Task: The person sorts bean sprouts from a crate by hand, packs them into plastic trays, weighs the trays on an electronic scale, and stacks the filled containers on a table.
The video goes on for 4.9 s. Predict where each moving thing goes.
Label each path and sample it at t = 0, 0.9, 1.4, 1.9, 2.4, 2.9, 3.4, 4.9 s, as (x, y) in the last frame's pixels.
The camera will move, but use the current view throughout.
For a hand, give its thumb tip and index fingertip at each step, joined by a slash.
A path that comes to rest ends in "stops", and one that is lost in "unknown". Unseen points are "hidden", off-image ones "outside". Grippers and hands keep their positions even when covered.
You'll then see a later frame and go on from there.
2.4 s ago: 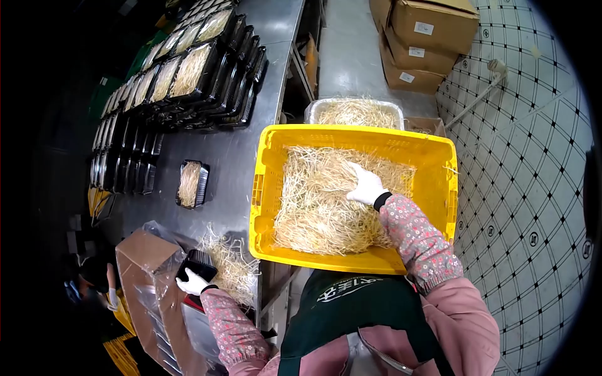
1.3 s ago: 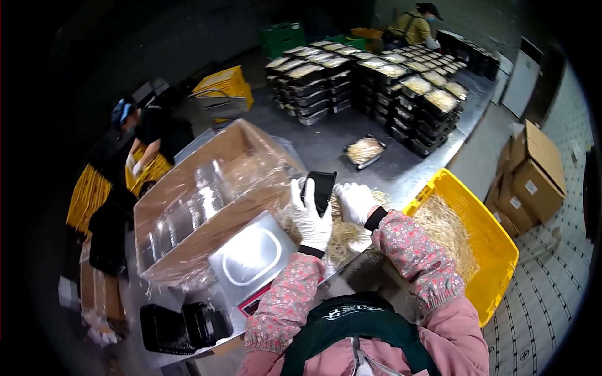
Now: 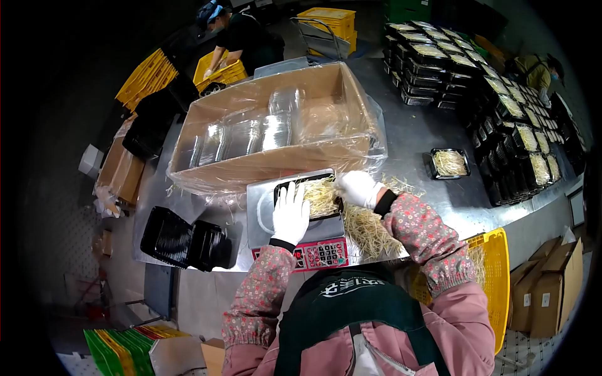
bunch of bean sprouts: (316, 197) (299, 203) (311, 199) (309, 199) (309, 199) (318, 197) (305, 201) (305, 201)
left hand: (307, 204)/(302, 187) (269, 191)/(271, 177) (298, 204)/(298, 187) (268, 202)/(260, 183) (311, 214)/(308, 187) (315, 214)/(307, 179) (249, 199)/(245, 187) (272, 202)/(266, 187)
right hand: (340, 191)/(341, 190) (338, 165)/(335, 162) (322, 191)/(321, 184) (399, 199)/(401, 189) (295, 215)/(310, 184) (376, 174)/(381, 157) (413, 202)/(418, 202) (395, 207)/(395, 192)

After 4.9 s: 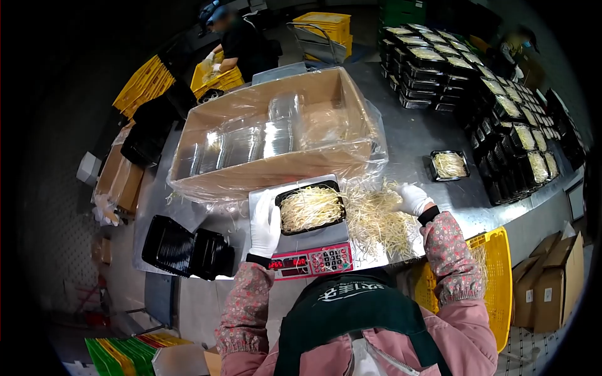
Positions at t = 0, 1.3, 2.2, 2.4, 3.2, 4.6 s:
black plastic tray: (310, 208) (310, 206) (310, 204) (310, 204) (311, 207) (335, 213)
clear plastic lid: hidden hidden (314, 140) (318, 132) (311, 206) (334, 213)
bunch of bean sprouts: (310, 208) (309, 206) (312, 202) (312, 202) (311, 207) (336, 213)
left hand: (277, 209)/(270, 194) (305, 227)/(279, 190) (307, 205)/(295, 186) (256, 202)/(258, 194) (276, 198)/(270, 195) (309, 224)/(302, 223)
right hand: (397, 210)/(397, 195) (328, 187)/(323, 173) (325, 143)/(328, 143) (329, 128)/(334, 128) (329, 183)/(328, 174) (366, 210)/(369, 199)

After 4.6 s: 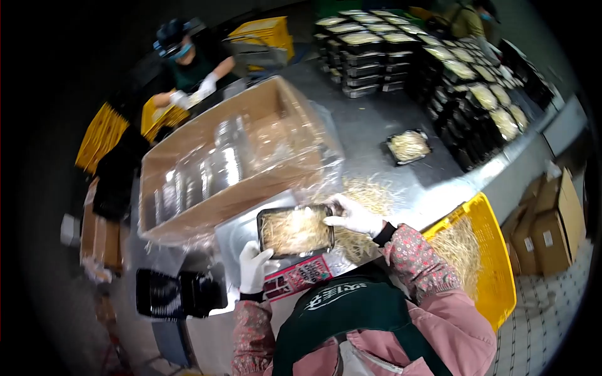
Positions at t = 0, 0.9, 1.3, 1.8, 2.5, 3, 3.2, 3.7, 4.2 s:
black plastic tray: (295, 231) (411, 137) stops
black plastic tray: hidden hidden hidden (208, 288) (184, 237) (360, 182) stops
clear plastic lid: (295, 230) (411, 135) stops
bunch of bean sprouts: (295, 231) (411, 135) stops
bunch of bean sprouts: hidden hidden hidden hidden hidden hidden hidden (467, 264) (447, 268)
left hand: (271, 250)/(264, 251) (272, 218)/(253, 208) (318, 221)/(309, 199) (202, 292)/(197, 292) (200, 249)/(197, 252) (361, 203)/(369, 192) (438, 242)/(450, 220) (458, 254)/(466, 249) (434, 269)/(452, 250)
right hand: (326, 221)/(327, 208) (424, 155)/(422, 155) (415, 187)/(419, 183) (346, 230)/(342, 202) (360, 262)/(376, 235) (426, 306)/(433, 295) (464, 303)/(481, 296) (474, 278)/(475, 267) (439, 288)/(464, 263)

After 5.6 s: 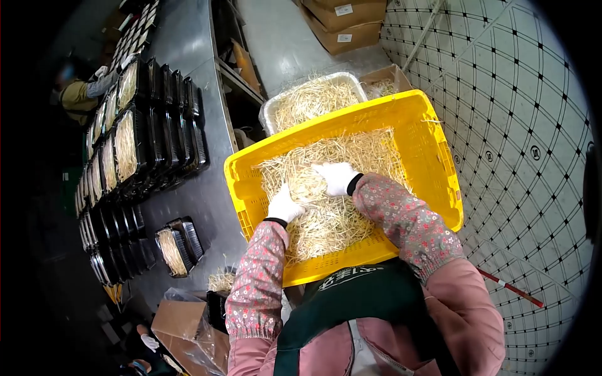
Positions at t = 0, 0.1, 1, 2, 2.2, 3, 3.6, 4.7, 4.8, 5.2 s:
black plastic tray: (217, 310) (217, 310) (217, 310) (217, 310) (217, 310) (223, 309) (216, 322) outside stops
bunch of bean sprouts: (307, 185) (311, 191) (320, 188) (308, 203) (303, 228) (308, 197) (248, 271) outside stops
left hand: (309, 201)/(293, 183) (310, 207)/(294, 195) (319, 206)/(301, 164) (289, 211)/(291, 203) (266, 234)/(270, 220) (221, 329)/(226, 333) (212, 343)/(205, 346) outside stops
right hand: (327, 193)/(313, 163) (326, 185)/(320, 175) (339, 202)/(328, 165) (313, 214)/(310, 174) (317, 254)/(303, 205) (330, 207)/(312, 170) (270, 270)/(240, 252) (260, 370)/outside (254, 366)/(239, 368) (234, 365)/(233, 363)

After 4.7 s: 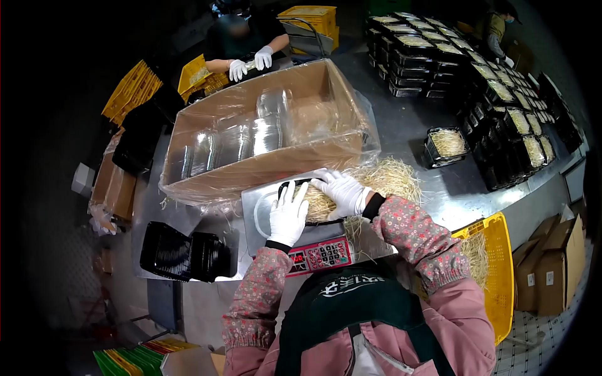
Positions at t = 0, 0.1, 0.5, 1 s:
left hand: (306, 204)/(304, 184) (307, 204)/(304, 185) (306, 207)/(299, 187) (236, 207)/(233, 194)
right hand: (332, 216)/(313, 180) (340, 208)/(330, 182) (353, 183)/(354, 182) (394, 198)/(394, 182)

